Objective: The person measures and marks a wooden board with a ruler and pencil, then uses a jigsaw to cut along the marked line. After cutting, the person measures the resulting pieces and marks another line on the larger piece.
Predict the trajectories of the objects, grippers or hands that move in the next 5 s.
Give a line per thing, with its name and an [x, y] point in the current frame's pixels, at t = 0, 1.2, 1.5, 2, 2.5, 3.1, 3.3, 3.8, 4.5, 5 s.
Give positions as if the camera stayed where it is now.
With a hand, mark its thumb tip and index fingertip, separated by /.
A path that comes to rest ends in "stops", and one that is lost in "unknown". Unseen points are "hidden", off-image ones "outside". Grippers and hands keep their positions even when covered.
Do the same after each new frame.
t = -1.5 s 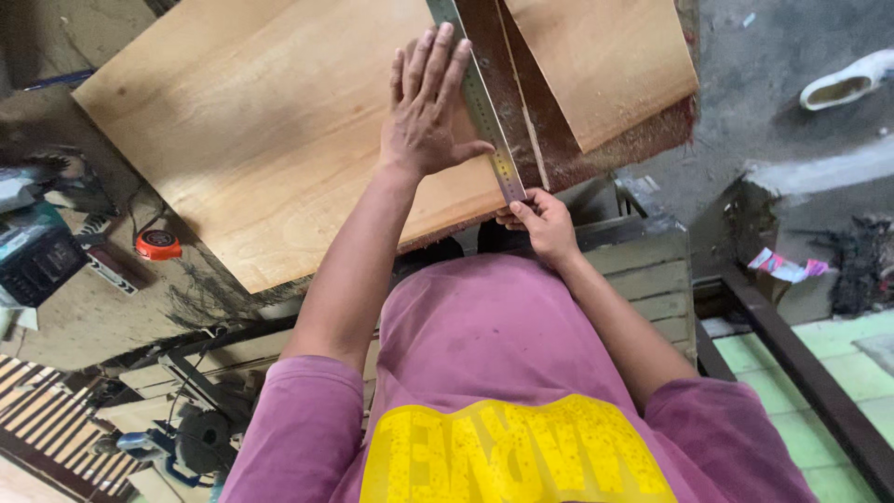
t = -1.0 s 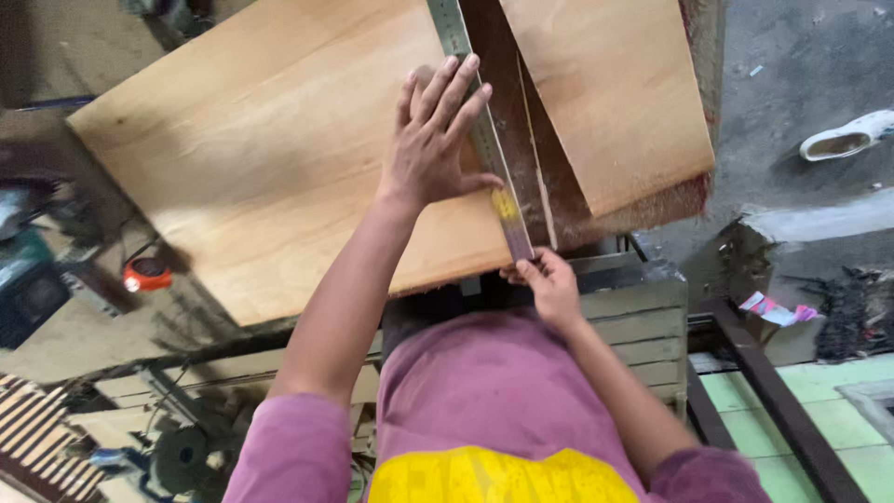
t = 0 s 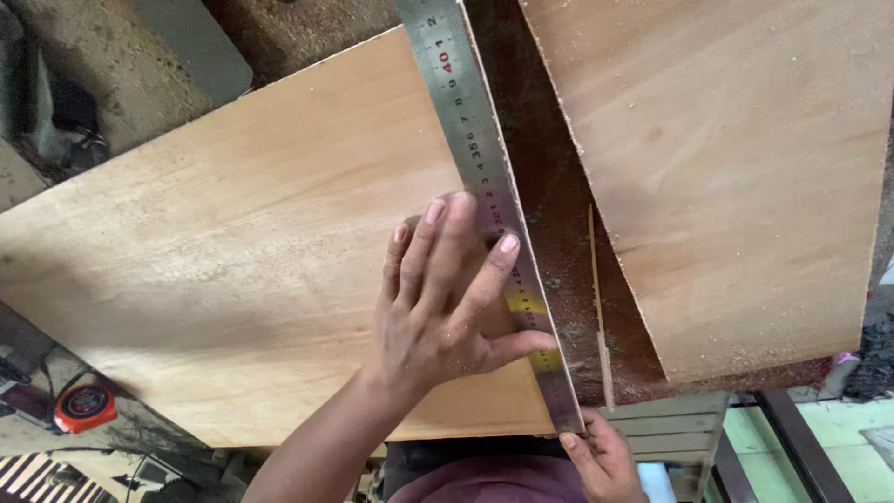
steel ruler: [494, 210] [497, 226] [496, 223] [501, 230] [499, 220] [498, 218] [493, 201] [491, 207] [505, 247] [509, 231]
left hand: [559, 349]/[512, 239] [567, 338]/[519, 228] [567, 332]/[515, 227] [570, 325]/[515, 228] [558, 301]/[506, 226] [562, 301]/[508, 233] [561, 287]/[506, 227] [554, 257]/[503, 197] [551, 221]/[506, 150] [546, 216]/[506, 141]
right hand: [567, 436]/[559, 419] [577, 421]/[569, 402] [576, 418]/[567, 402] [577, 417]/[569, 400] [574, 422]/[566, 403] [576, 424]/[567, 407] [574, 412]/[564, 398] [564, 375]/[551, 362] [551, 350]/[538, 333] [549, 344]/[535, 330]

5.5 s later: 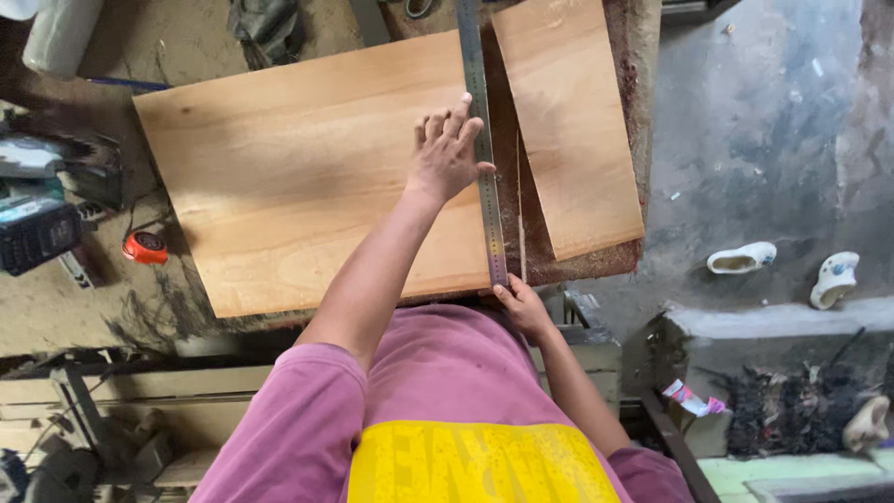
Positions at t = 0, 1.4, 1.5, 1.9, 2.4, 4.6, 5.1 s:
steel ruler: [479, 123] [478, 79] [478, 79] [478, 79] [478, 79] [481, 107] [478, 104]
left hand: [493, 173]/[478, 122] [302, 290]/[377, 249] [283, 296]/[356, 255] [335, 295]/[352, 277] [442, 296]/[432, 274] [500, 164]/[497, 135] [503, 160]/[500, 137]
right hand: [493, 284]/[484, 279] [376, 289]/[356, 240] [367, 301]/[337, 263] [370, 277]/[352, 238] [174, 88]/[184, 72] unknown

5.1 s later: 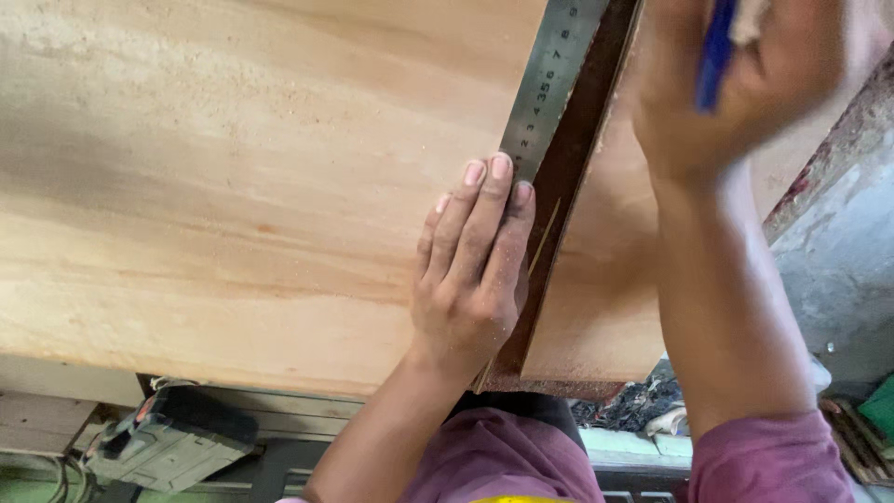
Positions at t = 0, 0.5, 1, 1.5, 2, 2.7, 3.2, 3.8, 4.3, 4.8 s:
steel ruler: [522, 151] [530, 132] [535, 120] [530, 112] stops
blue pen: hidden [675, 86] [701, 163] [663, 129] [674, 144] [670, 146] [673, 154] [668, 157] [669, 159] [676, 155]
left hand: [509, 226]/[521, 181] [519, 215]/[523, 209] [524, 218]/[528, 224] [532, 232]/[538, 216] [532, 237]/[539, 219] [532, 240]/[541, 222] [533, 237]/[541, 225] [539, 230]/[541, 221] [536, 233]/[541, 221] [534, 239]/[540, 225]

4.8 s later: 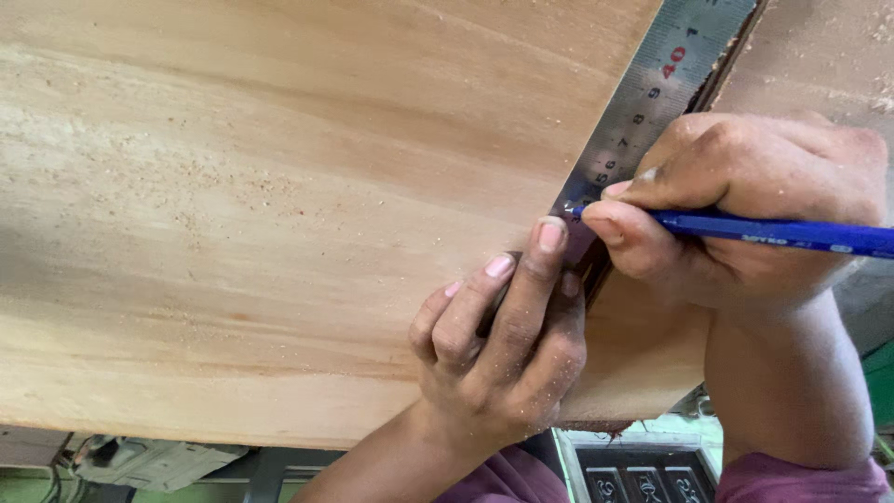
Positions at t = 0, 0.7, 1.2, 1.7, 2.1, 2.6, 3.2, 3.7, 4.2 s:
steel ruler: [578, 198] [577, 236] [574, 239] stops
blue pen: [740, 229] [759, 148] [751, 158] [753, 168] [746, 181] [739, 185] stops
left hand: [559, 306]/[566, 288] [569, 295]/[568, 294] [554, 299]/[567, 285] [553, 298]/[569, 282] [553, 301]/[568, 289] [559, 303]/[571, 286] [555, 300]/[571, 278] stops
right hand: [598, 201]/[641, 186] [563, 198]/[601, 161] [557, 180]/[608, 182] [541, 180]/[598, 181] [536, 194]/[593, 182] [535, 191]/[588, 181] [537, 195]/[591, 179] [542, 188]/[593, 179] [539, 195]/[590, 181]

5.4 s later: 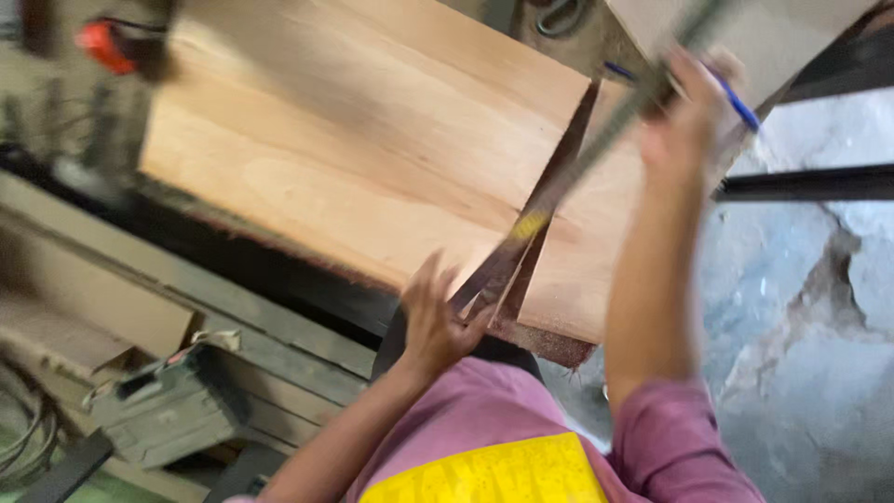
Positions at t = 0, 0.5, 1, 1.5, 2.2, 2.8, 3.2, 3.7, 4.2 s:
steel ruler: [594, 151] [573, 276] [353, 93] [461, 174] [284, 48] [255, 39] [291, 44] [354, 68] [352, 62]
blue pen: [729, 95] [690, 353] [571, 395] [561, 239] outside outside outside [443, 33] [414, 7]
large plywood board: [363, 133] [363, 133] [363, 133] [363, 133] [363, 133] [363, 133] [375, 116] [451, 155] [448, 150]
left hand: [491, 307]/[452, 265] [421, 259]/[444, 253] outside [367, 162]/[405, 178] [219, 202]/[201, 178] [216, 204]/[203, 179] [208, 203]/[199, 189] [250, 233]/[242, 222] [244, 248]/[235, 233]
right hand: [679, 55]/[709, 60] [667, 290]/[688, 291] [599, 334]/[581, 325] [550, 199]/[543, 195] outside outside outside [424, 33]/[441, 11] [396, 9]/outside

